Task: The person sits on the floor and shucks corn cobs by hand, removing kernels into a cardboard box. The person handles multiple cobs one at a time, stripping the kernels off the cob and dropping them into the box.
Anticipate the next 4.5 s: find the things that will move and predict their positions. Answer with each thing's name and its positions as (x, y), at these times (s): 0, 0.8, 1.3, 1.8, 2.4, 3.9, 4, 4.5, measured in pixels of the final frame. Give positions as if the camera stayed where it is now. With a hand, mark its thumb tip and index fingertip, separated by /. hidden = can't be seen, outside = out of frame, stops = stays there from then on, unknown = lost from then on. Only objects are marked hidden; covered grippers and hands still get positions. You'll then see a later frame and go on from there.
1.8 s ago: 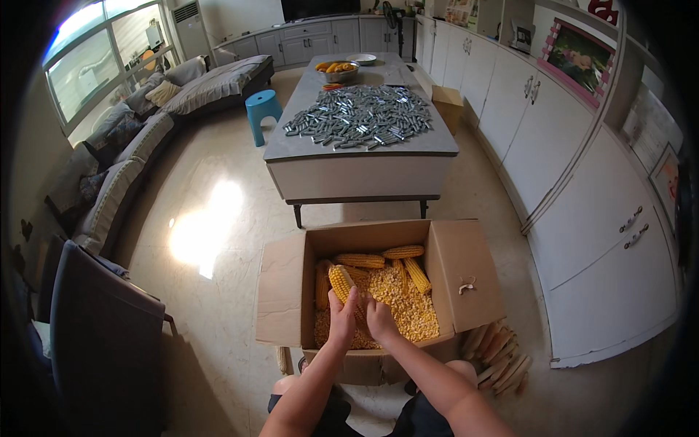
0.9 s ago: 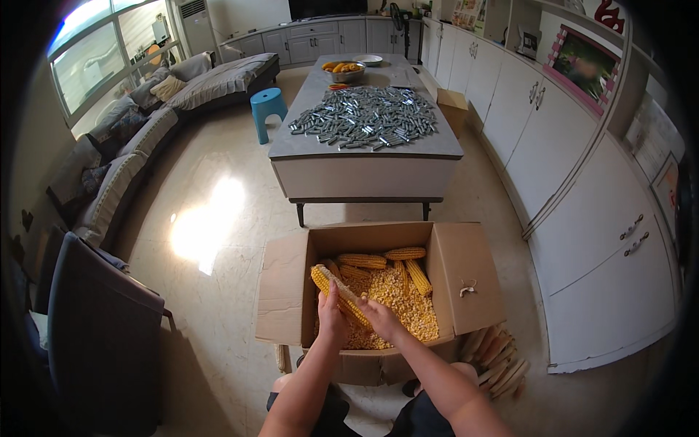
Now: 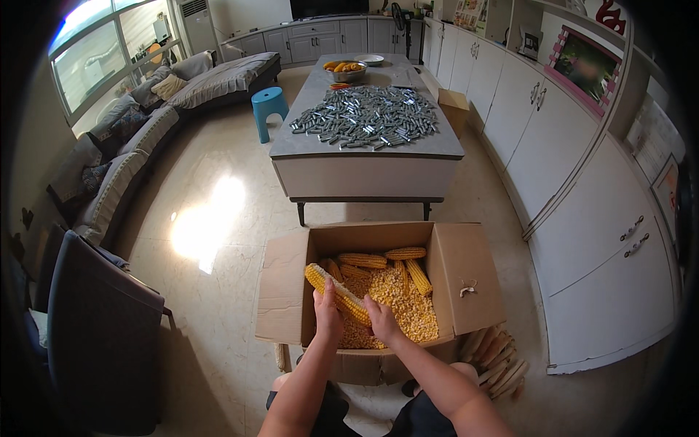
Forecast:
partly shelled yellow corn cob: (340, 295) (342, 294) (350, 304) stops
left hand: (326, 281)/(330, 280) (325, 281)/(332, 279) (328, 276)/(332, 273) (337, 278)/(334, 277) (346, 284)/(342, 280) (351, 285)/(344, 281) (352, 285)/(345, 281) (355, 286)/(349, 284)
right hand: (366, 298)/(361, 310) (376, 287)/(363, 298) (360, 312)/(360, 311) (358, 316)/(361, 314) (359, 311)/(358, 309) (362, 303)/(355, 301) (362, 304)/(355, 300) (369, 299)/(368, 314)

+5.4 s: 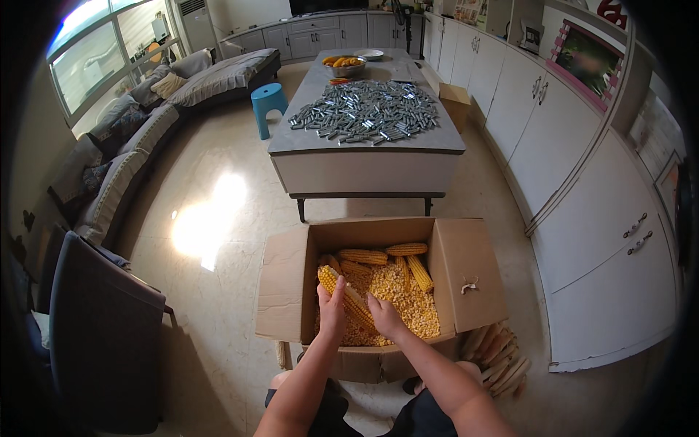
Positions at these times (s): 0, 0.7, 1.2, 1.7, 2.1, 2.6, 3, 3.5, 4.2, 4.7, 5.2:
left hand: (339, 279)/(337, 277) (334, 277)/(333, 276) (326, 276)/(324, 275) (316, 277)/(317, 275) (321, 275)/(323, 274) (351, 281)/(341, 275) (334, 275)/(336, 274) (332, 274)/(331, 275) (343, 278)/(336, 273) (348, 281)/(337, 274) (357, 287)/(348, 278)
right hand: (366, 295)/(367, 312) (370, 294)/(365, 306) (371, 295)/(362, 302) (372, 293)/(357, 303) (387, 283)/(368, 298) (364, 303)/(362, 300) (369, 298)/(367, 313) (365, 304)/(365, 312) (369, 300)/(366, 313) (370, 302)/(366, 307) (374, 298)/(366, 300)

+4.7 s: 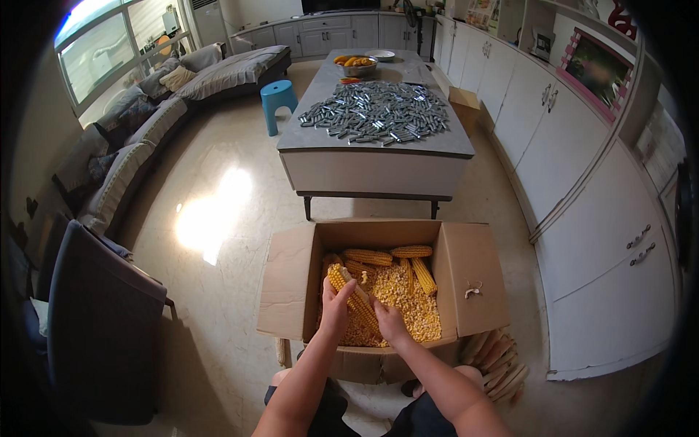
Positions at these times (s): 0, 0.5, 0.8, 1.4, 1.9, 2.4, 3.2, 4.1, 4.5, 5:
left hand: (354, 281)/(343, 274) (363, 287)/(354, 278) (364, 285)/(353, 277) (354, 279)/(351, 276) (355, 281)/(350, 282) (355, 280)/(351, 281) (335, 275)/(335, 276) (327, 274)/(330, 272) (327, 271)/(341, 272) (359, 282)/(349, 276)
right hand: (374, 303)/(370, 307) (379, 299)/(371, 301) (376, 300)/(369, 307) (368, 301)/(369, 311) (375, 296)/(376, 320) (373, 294)/(373, 313) (377, 295)/(368, 308) (377, 293)/(367, 298) (372, 296)/(372, 291) (371, 302)/(367, 303)

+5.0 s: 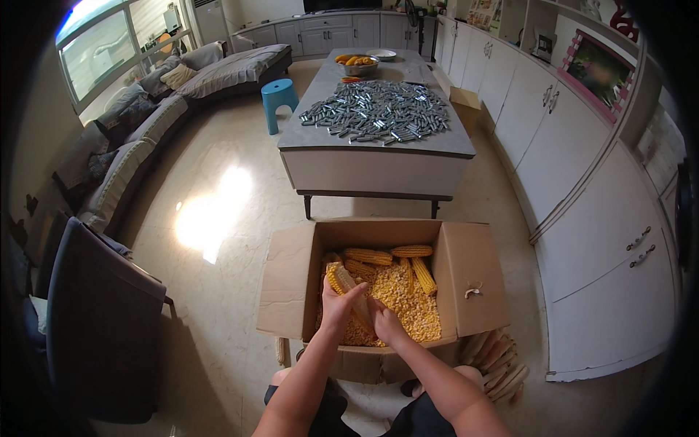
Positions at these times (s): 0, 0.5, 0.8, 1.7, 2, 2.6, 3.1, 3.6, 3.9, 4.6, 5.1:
partly shelled yellow corn cob: (349, 294) (353, 299) (348, 301) (355, 298) (350, 300) (353, 297) (359, 294) (363, 300) (371, 301) (365, 308) (360, 306)
left hand: (360, 281)/(350, 275) (337, 270)/(344, 267) (342, 274)/(342, 276) (348, 275)/(343, 271) (353, 278)/(345, 273) (360, 279)/(351, 275) (361, 285)/(352, 276) (363, 283)/(357, 283) (368, 284)/(366, 284) (358, 290)/(355, 290) (341, 288)/(344, 285)
right hand: (371, 302)/(368, 303) (372, 298)/(361, 308) (366, 303)/(358, 319) (371, 300)/(359, 310) (370, 303)/(359, 304) (371, 300)/(362, 301) (375, 291)/(365, 307) (378, 301)/(372, 302) (387, 299)/(384, 307) (389, 306)/(383, 307) (395, 309)/(382, 312)

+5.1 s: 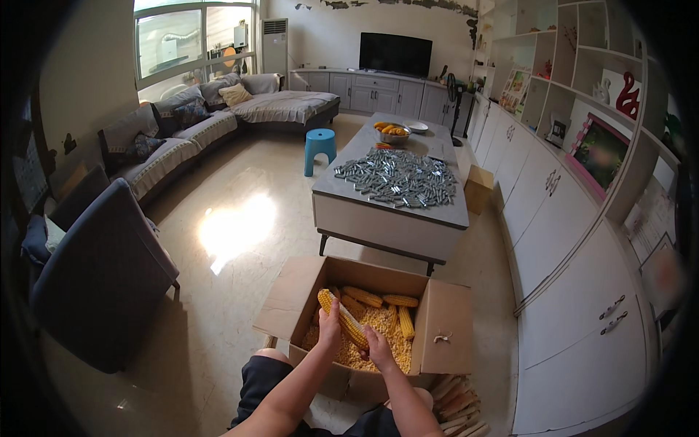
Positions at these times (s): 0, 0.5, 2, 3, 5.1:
left hand: (333, 300)/(336, 301) (327, 301)/(332, 301) (353, 300)/(346, 298) (358, 301)/(352, 298) (365, 309)/(355, 303)
right hand: (370, 327)/(360, 331) (376, 324)/(359, 328) (371, 327)/(365, 333) (375, 329)/(367, 341) (377, 328)/(368, 344)

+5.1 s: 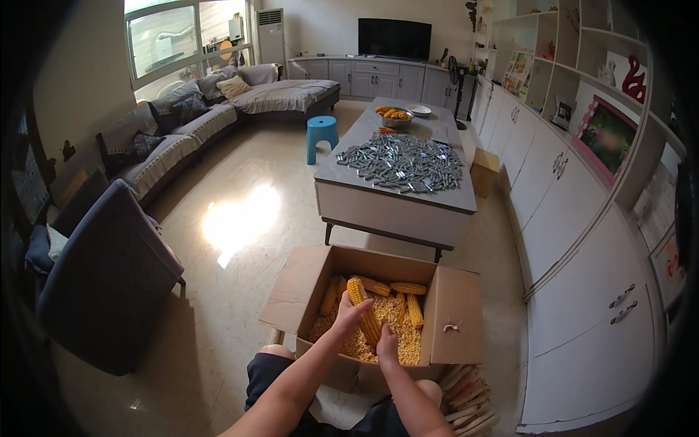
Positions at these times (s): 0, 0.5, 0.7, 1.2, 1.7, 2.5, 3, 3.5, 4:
partly shelled yellow corn cob: (364, 310) (363, 310) (365, 309) (357, 311) (357, 307) (351, 302) (349, 302) (347, 298) (346, 304)
left hand: (372, 300)/(362, 294) (372, 306)/(363, 297) (375, 305)/(362, 296) (365, 296)/(360, 297) (361, 291)/(358, 292) (343, 283)/(345, 286) (341, 282)/(344, 286) (335, 281)/(342, 284) (353, 291)/(348, 291)
right hand: (385, 319)/(376, 336) (384, 319)/(373, 334) (385, 318)/(374, 330) (370, 316)/(366, 317) (370, 308)/(367, 325) (372, 310)/(361, 321) (373, 309)/(362, 319) (378, 307)/(363, 313) (359, 317)/(359, 318)

